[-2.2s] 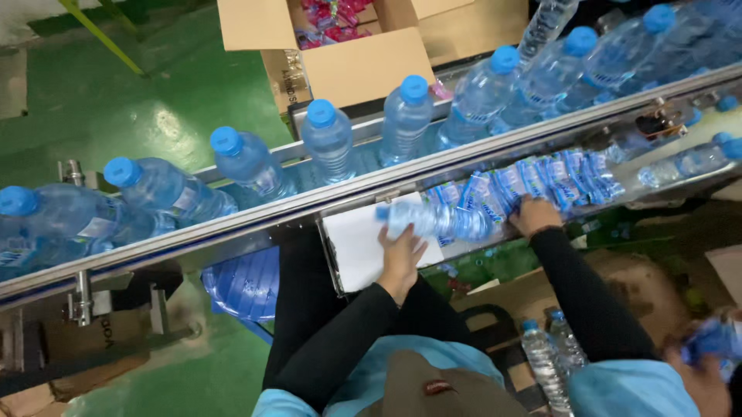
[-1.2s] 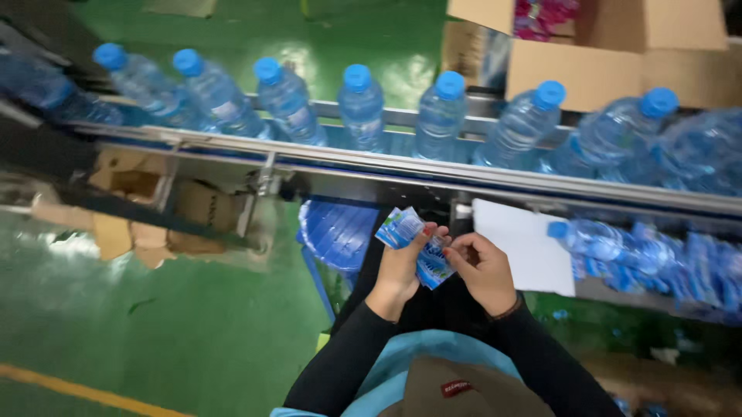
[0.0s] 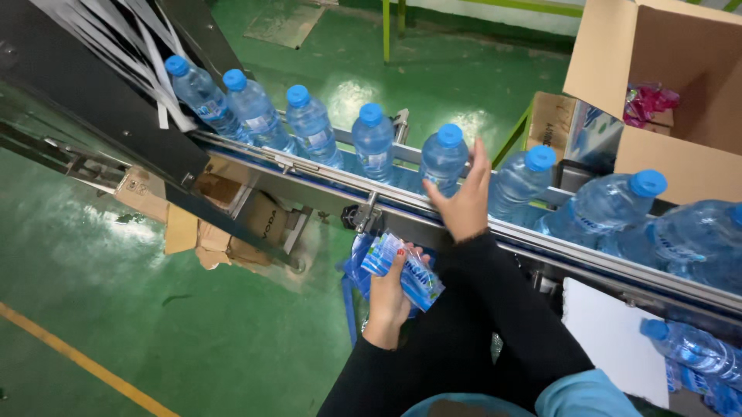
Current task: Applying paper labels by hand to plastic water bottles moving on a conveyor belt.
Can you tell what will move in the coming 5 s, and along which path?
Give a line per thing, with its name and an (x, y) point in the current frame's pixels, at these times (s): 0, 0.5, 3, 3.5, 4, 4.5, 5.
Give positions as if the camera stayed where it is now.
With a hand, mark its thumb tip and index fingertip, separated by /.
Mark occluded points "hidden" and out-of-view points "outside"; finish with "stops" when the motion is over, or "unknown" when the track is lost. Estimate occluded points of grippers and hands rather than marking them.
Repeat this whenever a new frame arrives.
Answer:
clear water bottle with blue cap: (696, 350) (696, 350) (696, 350) (705, 352) outside outside outside
stack of blue labels: (402, 271) (407, 267) (499, 317) (503, 324) (498, 335) (571, 348) (578, 351)
single blue label: hidden (433, 260) outside hidden hidden hidden hidden
left hand: (404, 256)/(409, 247) (415, 253)/(414, 251) (506, 309)/(501, 303) (511, 314)/(505, 308) (508, 325)/(505, 319) (557, 346)/(570, 340) (597, 356)/(592, 336)
right hand: (428, 188)/(481, 147) (426, 271)/(431, 259) outside (687, 391)/(690, 339) outside (714, 365)/outside (689, 409)/(715, 403)

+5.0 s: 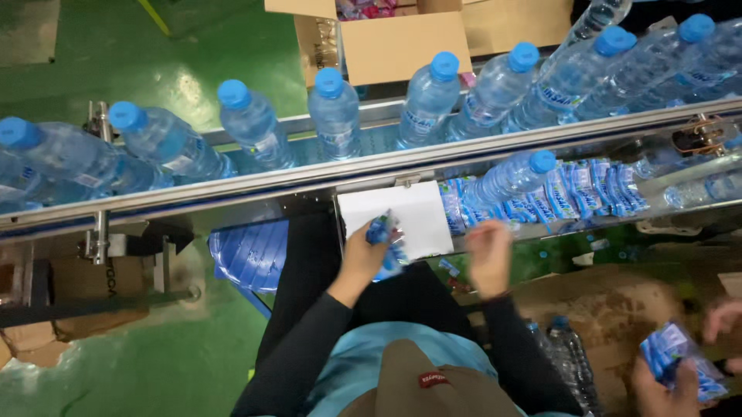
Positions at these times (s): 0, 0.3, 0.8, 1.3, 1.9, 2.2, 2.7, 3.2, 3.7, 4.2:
stack of blue labels: (386, 246) (400, 262) (410, 273) (390, 268) (381, 263) (367, 271) (336, 273) (330, 277) (244, 159) (233, 183)
single blue label: hidden (419, 266) (504, 222) (507, 180) (504, 183) hidden hidden hidden hidden hidden
single blue label: hidden hidden hidden hidden (399, 271) (447, 175) (380, 110) hidden hidden hidden
left hand: (398, 242)/(393, 227) (417, 247)/(409, 245) (425, 252)/(425, 250) (399, 249)/(403, 247) (400, 249)/(394, 245) (365, 252)/(371, 249) (331, 254)/(339, 252) (325, 259)/(333, 256) (287, 159)/(231, 135) (276, 163)/(221, 164)
right hand: (471, 245)/(481, 230) (431, 272)/(433, 266) (529, 228)/(529, 232) (501, 184)/(559, 169) (401, 274)/(403, 269) (475, 176)/(471, 183) (362, 127)/(410, 87) (503, 200)/(518, 187) (525, 184)/(553, 165) (518, 174)/(533, 163)

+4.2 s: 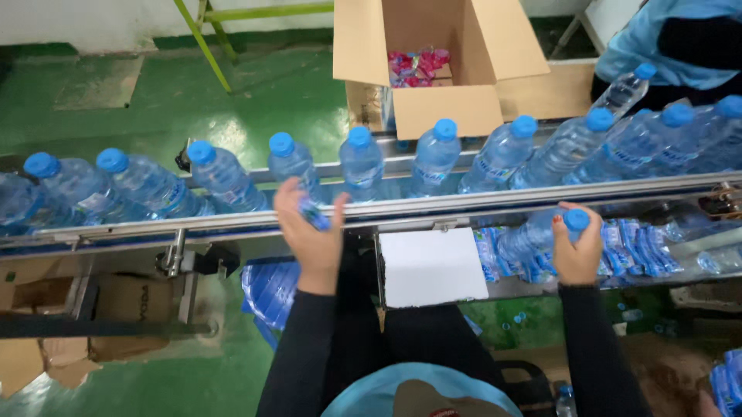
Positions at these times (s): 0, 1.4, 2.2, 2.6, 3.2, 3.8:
clear water bottle with blue cap: (541, 235) (407, 153) (382, 168) stops
stack of blue labels: (313, 212) (369, 136) (359, 296) (349, 304) (319, 316) (306, 314)
single blue label: hidden hidden (370, 292) (369, 149) (274, 159) hidden
left hand: (349, 198)/(306, 195) (367, 166)/(355, 139) (362, 277)/(365, 275) (342, 284)/(353, 277) (310, 301)/(320, 292) (306, 305)/(302, 297)
right hand: (558, 225)/(572, 216) (397, 129)/(408, 113) (374, 291)/(376, 282) (395, 156)/(398, 163) (277, 172)/(271, 135) (279, 292)/(290, 248)

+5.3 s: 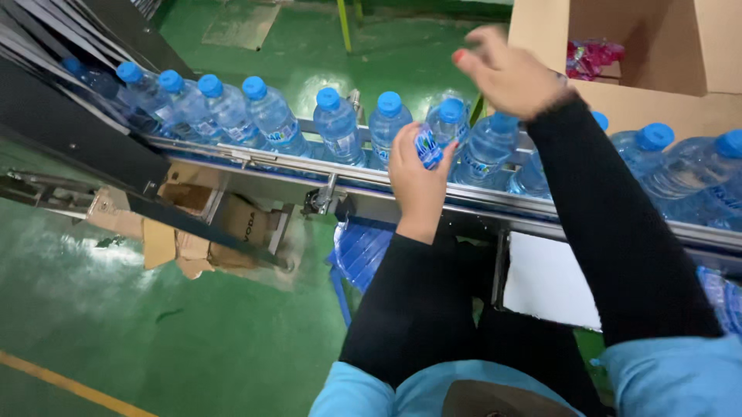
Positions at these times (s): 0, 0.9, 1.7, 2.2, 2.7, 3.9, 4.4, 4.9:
stack of blue labels: (428, 147) (365, 231) (433, 282) (412, 289) (385, 138) (454, 281) (456, 251) (475, 140)
single blue label: hidden hidden (561, 113) (441, 126) (395, 119) hidden hidden hidden
single blue label: hidden hidden hidden hidden hidden (468, 287) (599, 122) (543, 91)
left hand: (460, 150)/(421, 133) (360, 221)/(360, 207) (426, 261)/(437, 259) (410, 268)/(418, 265) (409, 139)/(379, 123) (464, 268)/(463, 265) (475, 238)/(470, 235) (518, 160)/(473, 124)
right hand: (457, 68)/(467, 50) (428, 177)/(416, 158) (560, 130)/(564, 136) (416, 152)/(465, 90) (399, 54)/(405, 101) (475, 290)/(478, 283) (600, 134)/(599, 154) (527, 108)/(545, 92)

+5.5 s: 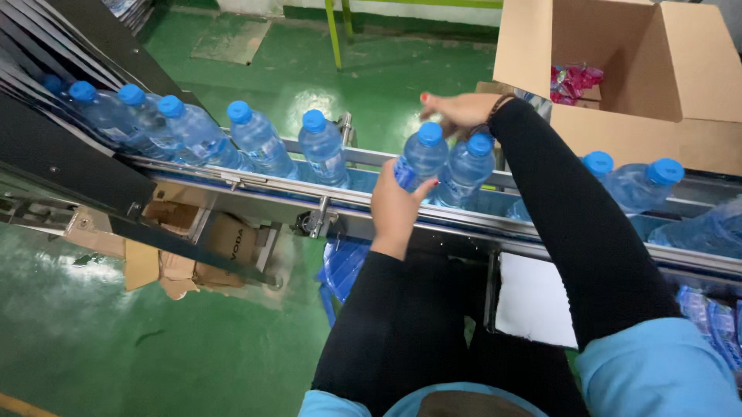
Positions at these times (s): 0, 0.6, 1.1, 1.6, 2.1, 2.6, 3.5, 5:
stack of blue labels: (405, 174) (468, 315) (501, 340) (479, 344) (500, 348) (499, 330) (492, 333) (508, 332)
single blue label: hidden hidden hidden (489, 340) (532, 343) outside hidden hidden
left hand: (439, 193)/(403, 171) (479, 304)/(475, 297) (510, 335)/(507, 322) (489, 331)/(487, 321) (511, 326)/(512, 322) (517, 313)/(513, 312) (504, 332)/(509, 320) (501, 322)/(497, 316)
right hand: (414, 110)/(417, 131) (495, 325)/(495, 323) (529, 356)/(531, 342) (502, 354)/(505, 347) (554, 352)/(549, 350) outside (558, 309)/(595, 296) (552, 342)/(546, 323)

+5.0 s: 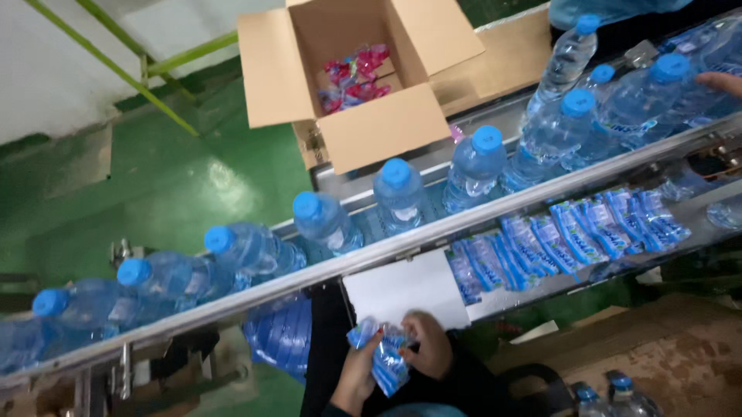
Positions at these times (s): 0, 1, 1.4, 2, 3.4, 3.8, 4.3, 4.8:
single blue label: hidden hidden hidden hidden hidden hidden (391, 350) (496, 153)
left hand: (384, 339)/(383, 332) (393, 332)/(394, 331) (395, 335)/(396, 331) (398, 336)/(393, 332) (386, 342)/(388, 336) (387, 341)/(388, 334) (390, 343)/(389, 337) (383, 346)/(386, 332)
right hand: (400, 357)/(402, 331) (426, 307)/(428, 305) (410, 207)/(455, 175) (390, 343)/(410, 341) (500, 212)/(531, 202) (468, 196)/(531, 166) (396, 355)/(399, 349) (506, 162)/(511, 153)

